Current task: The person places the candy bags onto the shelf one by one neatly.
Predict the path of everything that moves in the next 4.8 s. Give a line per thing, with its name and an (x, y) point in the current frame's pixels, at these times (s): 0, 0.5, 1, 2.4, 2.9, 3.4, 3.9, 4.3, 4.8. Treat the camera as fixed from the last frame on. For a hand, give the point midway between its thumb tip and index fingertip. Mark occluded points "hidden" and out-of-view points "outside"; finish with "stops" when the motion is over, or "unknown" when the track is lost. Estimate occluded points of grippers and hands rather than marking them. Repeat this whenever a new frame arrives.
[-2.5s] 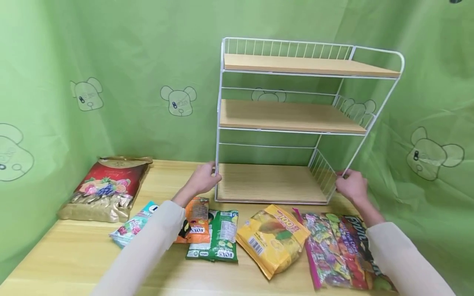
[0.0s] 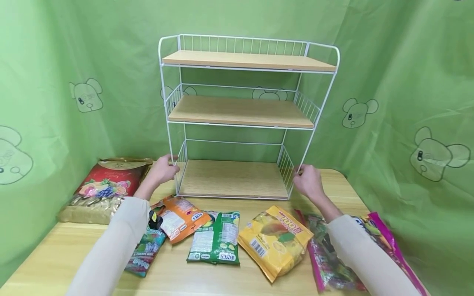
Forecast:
right hand: (306, 173) (306, 173) (307, 173) (307, 173) (307, 173) (306, 173) (304, 174) (303, 182) (290, 206)

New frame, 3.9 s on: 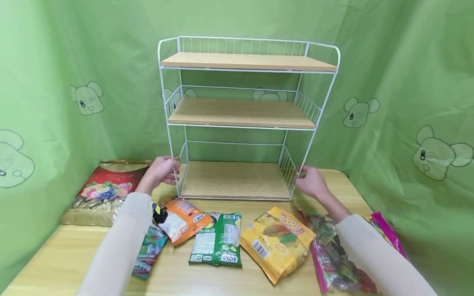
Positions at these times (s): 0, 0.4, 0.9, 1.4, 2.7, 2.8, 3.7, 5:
yellow mango candy bag: (277, 243) (277, 243) (277, 243) (276, 243) (269, 231) (269, 231) (269, 230) (270, 225)
right hand: (306, 174) (304, 183) (292, 207) (288, 217) (274, 204) (277, 203) (297, 220) (286, 215)

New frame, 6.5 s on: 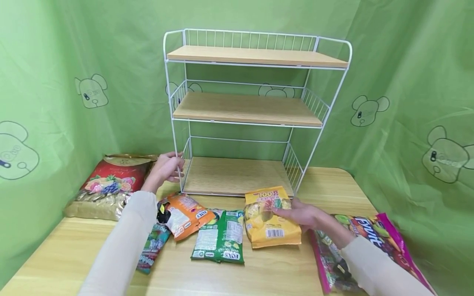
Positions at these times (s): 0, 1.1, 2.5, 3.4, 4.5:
yellow mango candy bag: (272, 218) (271, 217) (272, 217) (270, 215) (268, 206)
right hand: (294, 201) (293, 203) (291, 204) (292, 201) (292, 188)

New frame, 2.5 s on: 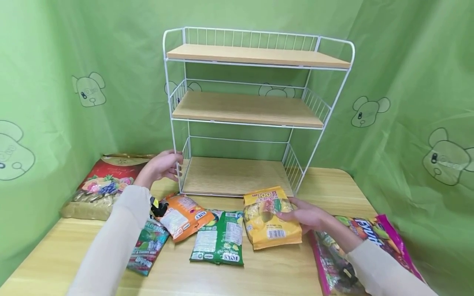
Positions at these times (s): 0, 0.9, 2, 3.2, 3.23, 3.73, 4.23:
yellow mango candy bag: (272, 218) (270, 216) (268, 208) (267, 165) (268, 164) (273, 139) (285, 109)
right hand: (291, 205) (292, 202) (292, 189) (290, 146) (290, 145) (298, 119) (307, 91)

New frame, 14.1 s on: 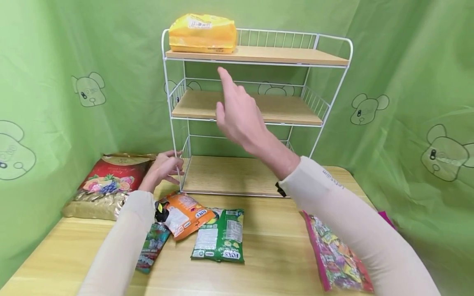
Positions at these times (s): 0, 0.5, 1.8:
right hand: (232, 86) (241, 140) (246, 214)

